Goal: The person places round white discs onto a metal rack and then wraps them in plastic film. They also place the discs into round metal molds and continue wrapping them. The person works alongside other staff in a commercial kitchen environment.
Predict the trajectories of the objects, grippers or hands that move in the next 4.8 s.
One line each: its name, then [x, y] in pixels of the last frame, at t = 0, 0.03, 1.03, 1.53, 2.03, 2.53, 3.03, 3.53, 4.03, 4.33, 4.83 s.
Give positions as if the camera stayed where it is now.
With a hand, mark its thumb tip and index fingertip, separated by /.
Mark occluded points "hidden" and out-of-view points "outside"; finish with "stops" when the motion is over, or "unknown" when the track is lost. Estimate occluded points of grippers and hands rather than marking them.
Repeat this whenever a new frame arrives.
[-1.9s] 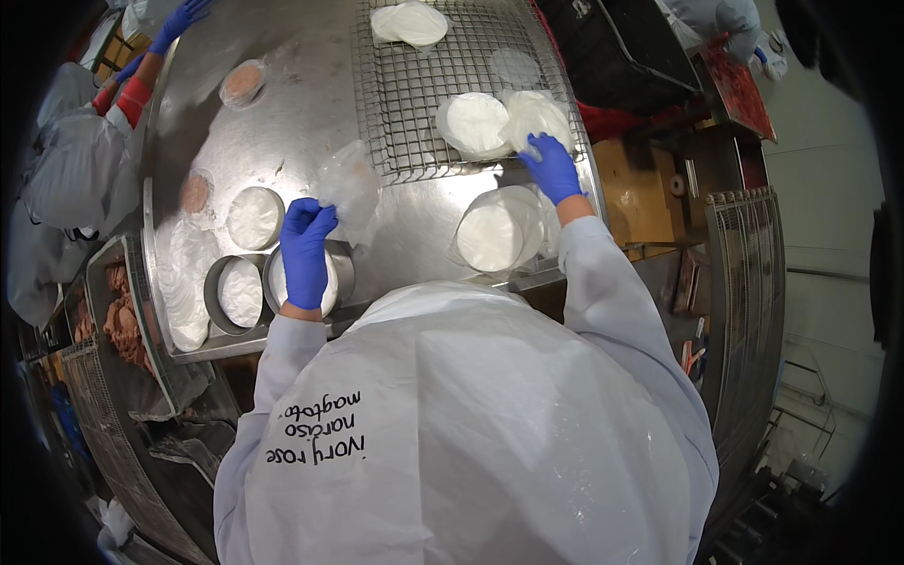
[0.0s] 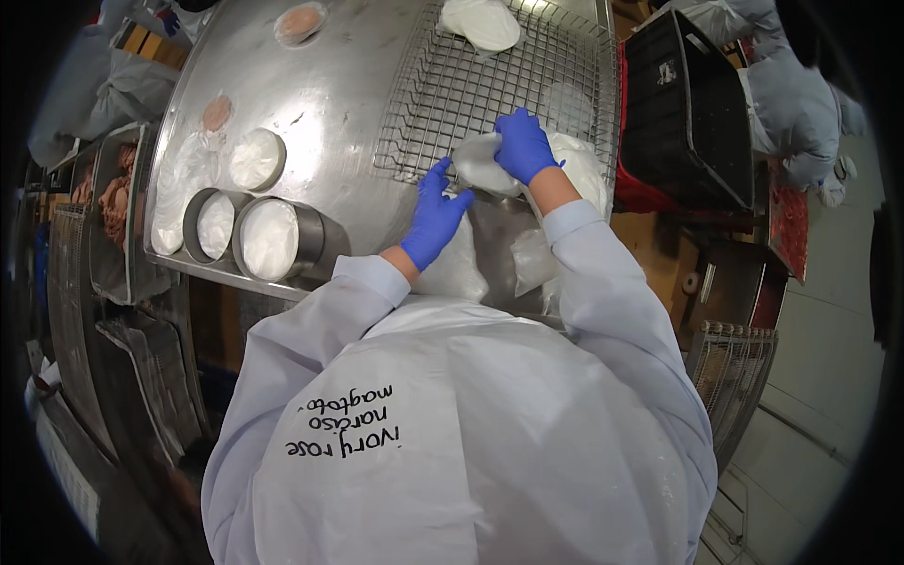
stack of white round film discs: [484, 164] [485, 162] [422, 283] [320, 247] [395, 252] [196, 215] [219, 216] [212, 224] stops
stack of white round film discs: hidden hidden [508, 155] [508, 155] [508, 155] [508, 155] [508, 155] [508, 155] [504, 159] [503, 165] [419, 264]
left hand: [473, 193]/[448, 158] [468, 193]/[443, 159] [318, 242]/[316, 218] [312, 272]/[290, 234] [310, 264]/[301, 234] [194, 224]/[185, 206] [210, 218]/[189, 183] [379, 219]/[377, 173] [394, 227]/[391, 184] [404, 236]/[399, 191] [408, 246]/[413, 224]
right hand: [500, 150]/[499, 123] [500, 149]/[498, 125] [412, 258]/[382, 247] [352, 261]/[381, 180] [405, 228]/[392, 217] [214, 206]/[221, 146] [343, 223]/[337, 204] [480, 173]/[479, 159] [505, 147]/[497, 121] [516, 148]/[508, 131] [443, 247]/[435, 234]

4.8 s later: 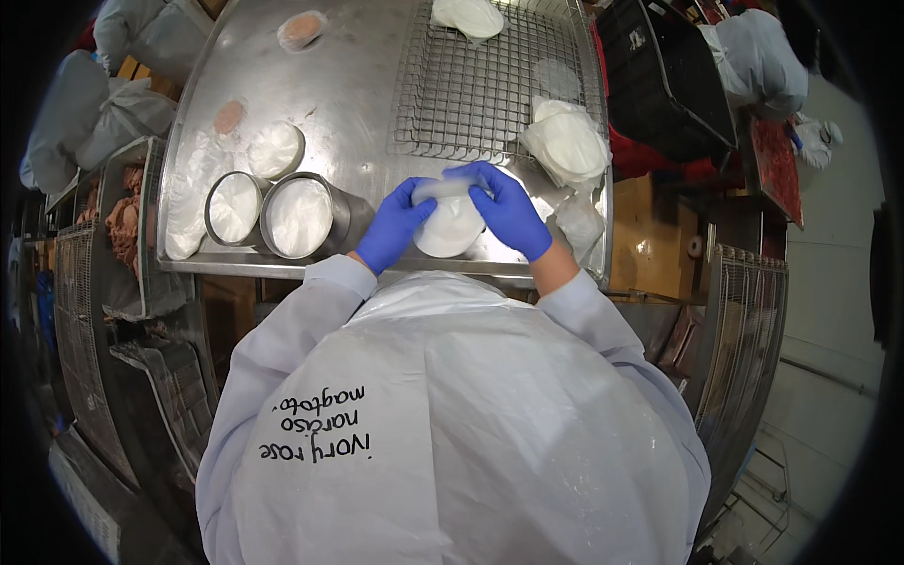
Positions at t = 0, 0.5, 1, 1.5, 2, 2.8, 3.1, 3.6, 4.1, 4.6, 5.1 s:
stack of white round film discs: [448, 219] [438, 210] [429, 202] [418, 192] [417, 192] [414, 193] [437, 215] [468, 246] [441, 222] [475, 162] [462, 204]
left hand: [435, 204]/[437, 186] [398, 203]/[396, 190] [381, 211]/[389, 206] [407, 199]/[408, 180] [372, 215]/[375, 201] [404, 208]/[410, 192] [377, 211]/[386, 197] [410, 207]/[421, 197] [408, 186]/[442, 195] [452, 185]/[452, 151] [414, 172]/[452, 182]
right hand: [471, 196]/[462, 184] [455, 220]/[452, 222] [447, 213]/[432, 212] [445, 194]/[448, 161] [446, 195]/[444, 200] [437, 194]/[444, 153] [454, 213]/[442, 214] [462, 230]/[459, 232] [463, 210]/[461, 180] [487, 196]/[509, 170] [491, 204]/[508, 176]

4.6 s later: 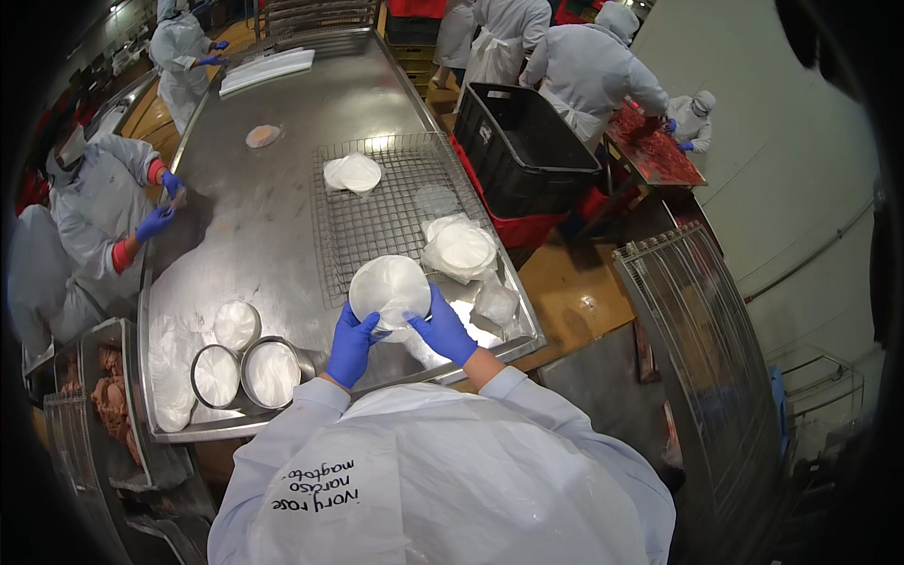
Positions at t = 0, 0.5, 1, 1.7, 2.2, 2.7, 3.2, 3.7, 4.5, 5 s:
stack of white round film discs: [388, 291] [392, 327] [378, 336] [365, 347] [374, 356] [383, 364] [408, 349] [425, 342] [408, 347] [409, 346]
left hand: [378, 314]/[369, 290] [347, 314]/[379, 313] [358, 337]/[363, 322] [358, 336]/[357, 317] [345, 336]/[349, 326] [359, 342]/[384, 347] [354, 357]/[370, 359] [358, 360]/[375, 362] [363, 355]/[378, 356] [362, 351]/[376, 353]
right hand: [407, 313]/[417, 288] [413, 318]/[418, 292] [387, 325]/[393, 317] [380, 335]/[367, 322] [406, 344]/[395, 345] [381, 355]/[390, 323] [445, 314]/[441, 289] [473, 317]/[473, 293] [442, 333]/[442, 305] [432, 341]/[429, 316]

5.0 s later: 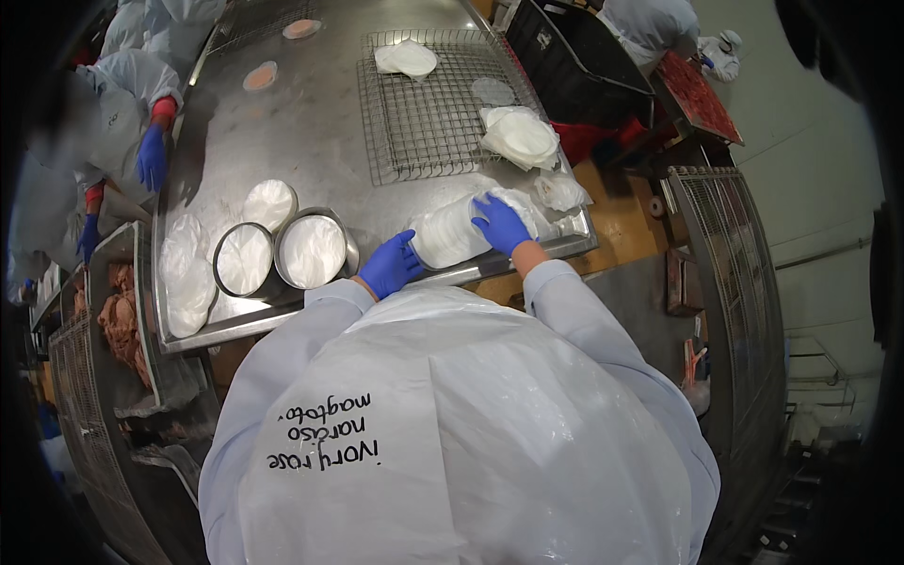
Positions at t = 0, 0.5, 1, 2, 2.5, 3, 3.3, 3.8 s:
stack of white round film discs: [455, 232] [477, 224] [474, 217] [457, 152] [260, 225] [241, 260] stops
left hand: [408, 230]/[421, 235] [404, 238]/[419, 239] [400, 235]/[420, 241] [391, 166]/[432, 167] [252, 232]/[232, 223] [424, 238]/[425, 200] [497, 274]/[519, 252] [577, 336]/[598, 316]
right hand: [476, 229]/[474, 204] [501, 217]/[502, 197] [434, 244]/[428, 236] [463, 167]/[485, 148] [377, 206]/[371, 185] [418, 258]/[410, 252] [496, 289]/[488, 284] [561, 350]/[552, 345]

